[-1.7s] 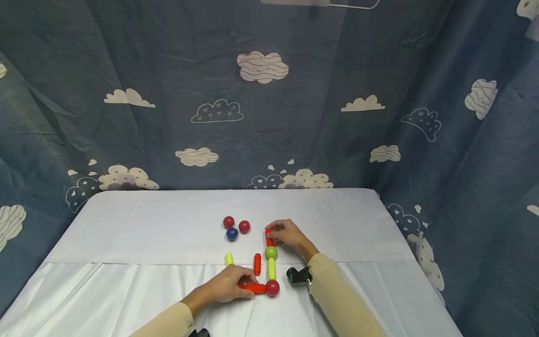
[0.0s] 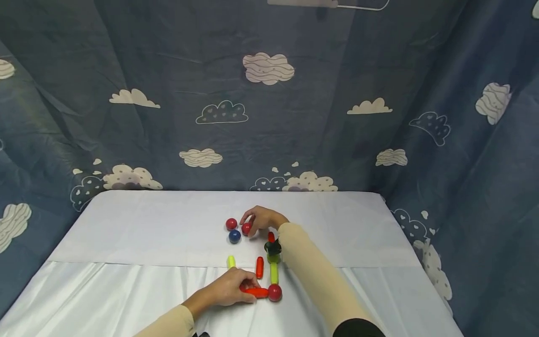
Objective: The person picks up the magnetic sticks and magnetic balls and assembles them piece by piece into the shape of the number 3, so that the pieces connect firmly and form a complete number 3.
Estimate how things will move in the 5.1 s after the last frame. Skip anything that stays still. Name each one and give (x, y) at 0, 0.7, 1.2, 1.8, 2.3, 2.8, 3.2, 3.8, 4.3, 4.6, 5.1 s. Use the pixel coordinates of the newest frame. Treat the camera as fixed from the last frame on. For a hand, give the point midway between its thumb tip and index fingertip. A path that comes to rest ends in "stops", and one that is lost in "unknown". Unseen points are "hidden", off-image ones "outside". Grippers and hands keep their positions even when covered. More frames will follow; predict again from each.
red magnetic ball: (247, 228) (250, 219) (258, 215) (266, 215) (270, 224) (270, 227) stops
right hand: (254, 230) (256, 222) (263, 213) (269, 215) (273, 221) (274, 223) (274, 225) (274, 225) (279, 225) (283, 230) (280, 236)

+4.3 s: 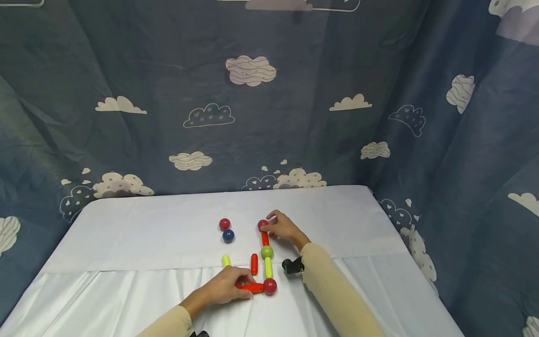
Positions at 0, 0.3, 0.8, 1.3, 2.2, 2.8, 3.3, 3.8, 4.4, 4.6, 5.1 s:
yellow magnetic stick: (226, 261) (226, 261) (226, 261) (226, 261) (227, 261) (227, 261) (227, 263) (230, 257) (232, 226) (232, 221) (240, 223)
left hand: (261, 289) (262, 289) (261, 288) (261, 289) (248, 266) (238, 265) (235, 265) (238, 258) (240, 227) (240, 223) (247, 223)
right hand: (271, 222) (275, 227) (273, 232) stops

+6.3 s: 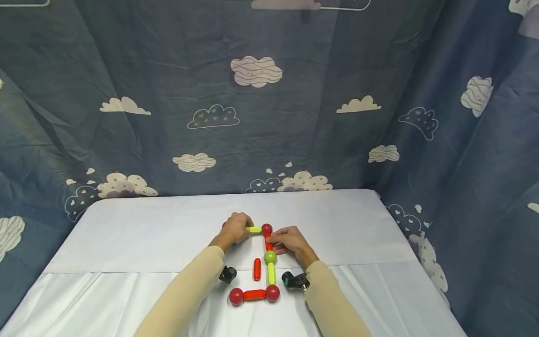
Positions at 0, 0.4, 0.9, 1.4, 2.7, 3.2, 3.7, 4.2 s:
blue magnetic ball: (231, 240) (231, 240) (231, 240) (231, 240) (242, 246) (241, 248) (236, 238) (236, 234)
left hand: (259, 230) (259, 231) (259, 224) (242, 230) (253, 244) (252, 247) (248, 238) (247, 233)

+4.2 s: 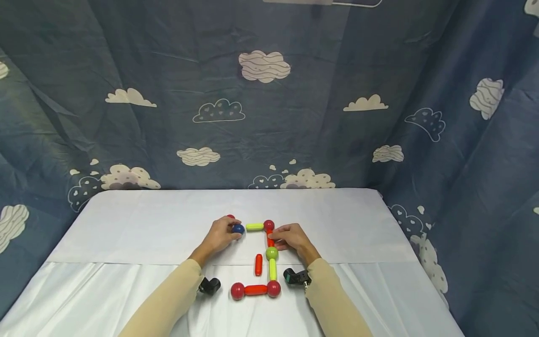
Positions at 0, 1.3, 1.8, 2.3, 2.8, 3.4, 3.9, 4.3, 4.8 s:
left hand: (249, 229) (248, 228) (249, 230) (256, 239) (263, 252) (266, 262) (263, 265) (259, 265) (260, 261)

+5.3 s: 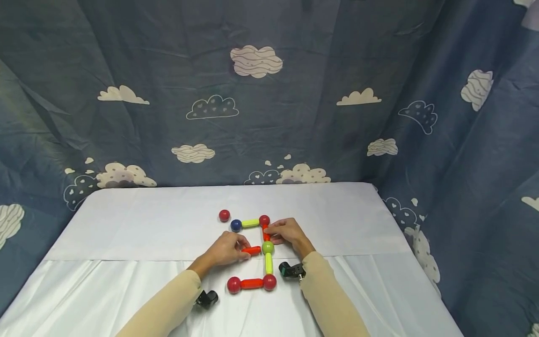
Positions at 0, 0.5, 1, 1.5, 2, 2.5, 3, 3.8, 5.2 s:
red magnetic ball: (224, 215) (224, 215) (224, 215) (224, 215) (224, 215) (224, 215) (223, 222) (228, 244) (234, 252)
left hand: (258, 252) (259, 252) (249, 237) (234, 214) (233, 215) (234, 215) (233, 220) (238, 244) (245, 252)

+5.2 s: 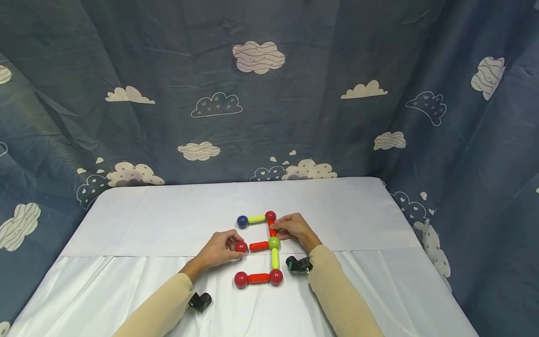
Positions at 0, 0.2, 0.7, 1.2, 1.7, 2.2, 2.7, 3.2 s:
left hand: (252, 248) (253, 248) (253, 246) (254, 242) (246, 224) (251, 220) stops

